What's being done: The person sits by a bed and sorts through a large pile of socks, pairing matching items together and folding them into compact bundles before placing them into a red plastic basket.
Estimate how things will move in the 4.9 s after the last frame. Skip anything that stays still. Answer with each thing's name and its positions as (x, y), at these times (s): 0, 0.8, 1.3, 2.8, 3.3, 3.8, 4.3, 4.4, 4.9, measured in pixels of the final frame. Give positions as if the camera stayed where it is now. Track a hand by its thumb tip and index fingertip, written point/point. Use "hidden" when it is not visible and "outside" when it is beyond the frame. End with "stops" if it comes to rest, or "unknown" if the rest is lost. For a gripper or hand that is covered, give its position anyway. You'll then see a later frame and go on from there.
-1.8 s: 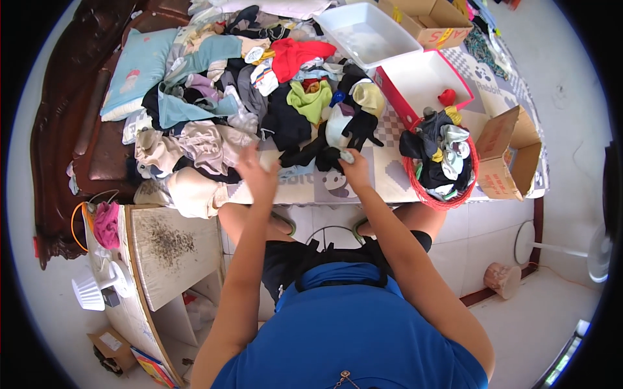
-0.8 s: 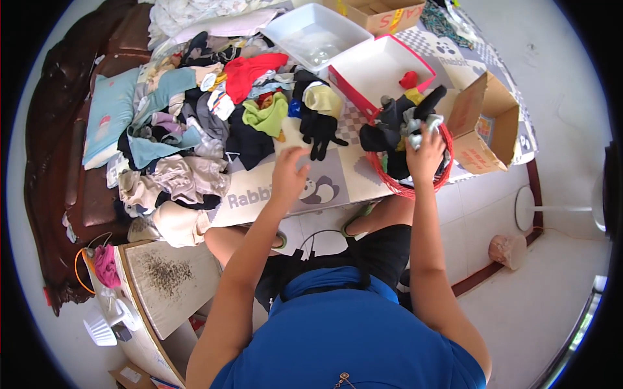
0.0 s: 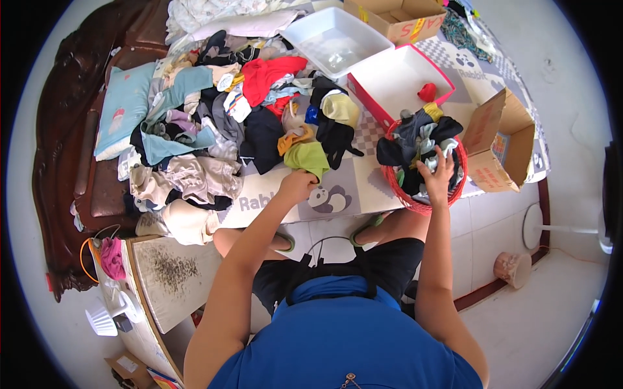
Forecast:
lime green and orange socks: (305, 155) (368, 189) (419, 159) (424, 155) (424, 155) (424, 155) (424, 155) (424, 155) hidden
pale yellow and blue socks: (337, 108) (337, 108) (337, 119) (319, 152) (325, 122) (313, 75) (395, 62) (435, 99) (441, 151)
black garment: (324, 89) (324, 89) (324, 89) (313, 120) (315, 100) (325, 105) (340, 132) (323, 128) (323, 128)
black gloves: (337, 142) (337, 142) (337, 142) (337, 142) (337, 142) (337, 142) (337, 142) (336, 144) (331, 155)
left hand: (314, 183)/(312, 180) (371, 200)/(365, 164) (331, 143)/(339, 121) (311, 144)/(318, 133) (317, 114)/(311, 107) (287, 56)/(285, 55) (372, 43)/(363, 32) (418, 90)/(402, 66) (357, 142)/(353, 117)
right hand: (418, 165)/(437, 148) (371, 184)/(375, 169) (426, 148)/(433, 145) (351, 187)/(362, 175) (354, 185)/(364, 178) stops

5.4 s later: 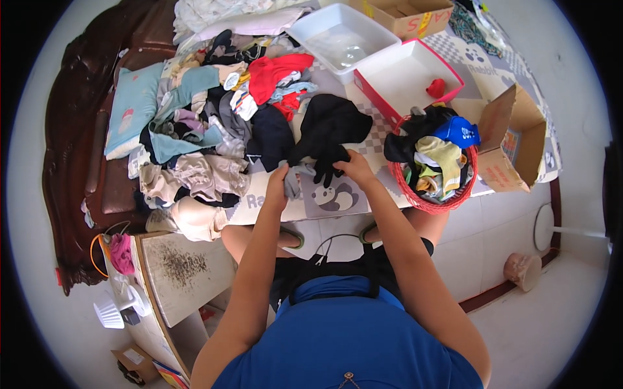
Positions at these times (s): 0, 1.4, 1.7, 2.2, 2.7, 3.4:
black garment: (331, 124) (331, 124) (331, 124) (331, 124) (331, 124) (307, 162)
grey sock: (293, 180) (421, 134) (426, 139) (426, 139) (426, 139) hidden
black sock with white stripe: hidden (262, 161) (291, 173) (335, 199) (418, 168) hidden
left hand: (285, 166)/(291, 166) (257, 160)/(261, 161) (282, 174)/(288, 173) (316, 196)/(320, 187) (308, 169)/(311, 147) (288, 201)/(285, 199)
right hand: (335, 165)/(339, 153) (411, 150)/(414, 135) (331, 184)/(333, 161) (334, 205)/(335, 186) (416, 180)/(415, 167) (380, 183)/(384, 171)

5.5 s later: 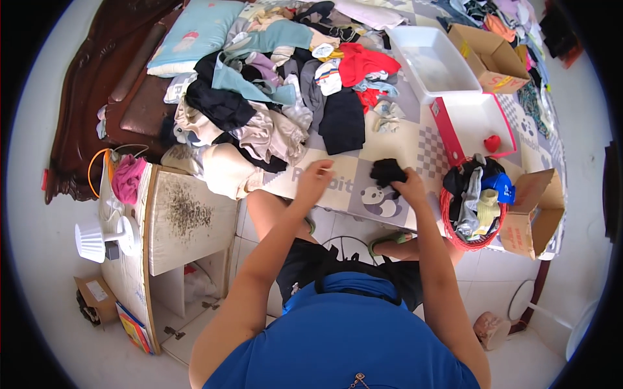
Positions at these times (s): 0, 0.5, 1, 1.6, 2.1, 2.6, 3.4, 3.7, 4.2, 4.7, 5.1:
red plastic basket: (474, 209) (474, 209) (474, 209) (474, 209) (474, 209) (474, 209) (474, 209) (474, 209) (474, 209) (461, 215) (453, 213)
black gloves: (386, 172) (250, 87) (244, 82) (244, 82) hidden hidden hidden hidden hidden hidden hidden
beige satin garment: (270, 134) (270, 134) (226, 135) (219, 138) stops
teal bra: (245, 85) (245, 85) (245, 85) (213, 81) (220, 73) (209, 72) (211, 79) stops
white and lilac socks: (287, 97) (287, 97) (287, 97) (287, 97) (287, 97) (287, 97) (265, 88) (285, 101) (448, 187) (466, 214) (468, 198)
left hand: (328, 173)/(324, 159) (276, 104)/(246, 93) (220, 141)/(212, 123) (214, 104)/(215, 99) (247, 97)/(245, 84) (224, 89)/(220, 72) (277, 105)/(265, 84) (284, 122)/(276, 112) (439, 190)/(446, 179) (462, 199)/(459, 165) (426, 192)/(426, 181)
right hand: (392, 185)/(401, 172) (376, 189)/(383, 174) (382, 175)/(389, 172) (388, 174)/(391, 175) (389, 174)/(392, 174) (391, 175)/(393, 176) (388, 174)/(391, 174) (389, 172)/(391, 173) (442, 190)/(458, 183) (473, 213)/(477, 211) (464, 202)/(476, 201)

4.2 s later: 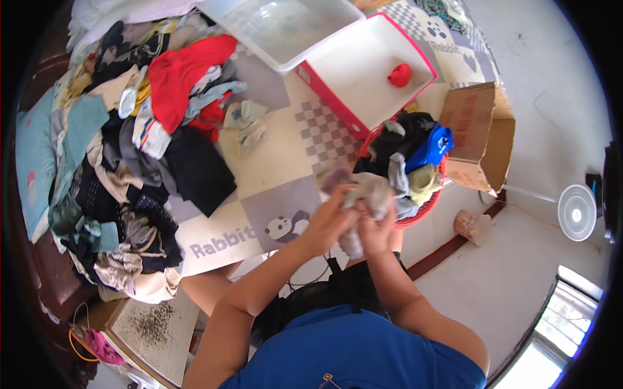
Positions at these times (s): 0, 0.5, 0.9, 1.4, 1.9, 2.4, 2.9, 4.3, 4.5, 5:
red plastic basket: (402, 175) (394, 175) (386, 179) (314, 195) stops
white and lilac socks: (362, 199) (398, 167) (395, 165) (317, 172) (318, 161) (320, 160) (324, 159) hidden hidden hidden
red garment: (183, 75) (183, 75) (183, 75) (183, 75) (183, 75) (178, 75) (54, 221) (84, 233) stops
bunch of mustard yellow and white socks: (134, 98) (134, 98) (134, 98) (134, 98) (134, 98) (134, 98) (134, 98) (236, 175) (292, 162) (300, 172)
left hand: (351, 213)/(354, 186) (386, 172)/(368, 137) (338, 187)/(332, 173) (260, 192)/(257, 172) (161, 106)/(156, 104) (190, 119)/(183, 111) unknown
right hand: (355, 205)/(374, 183) (405, 161)/(408, 155) (390, 168)/(404, 158) (313, 175)/(337, 164) (312, 161)/(334, 155) (317, 162)/(339, 155) (322, 161)/(344, 158) (320, 177)/(336, 163) (381, 190)/(380, 177) (322, 181)/(318, 165)

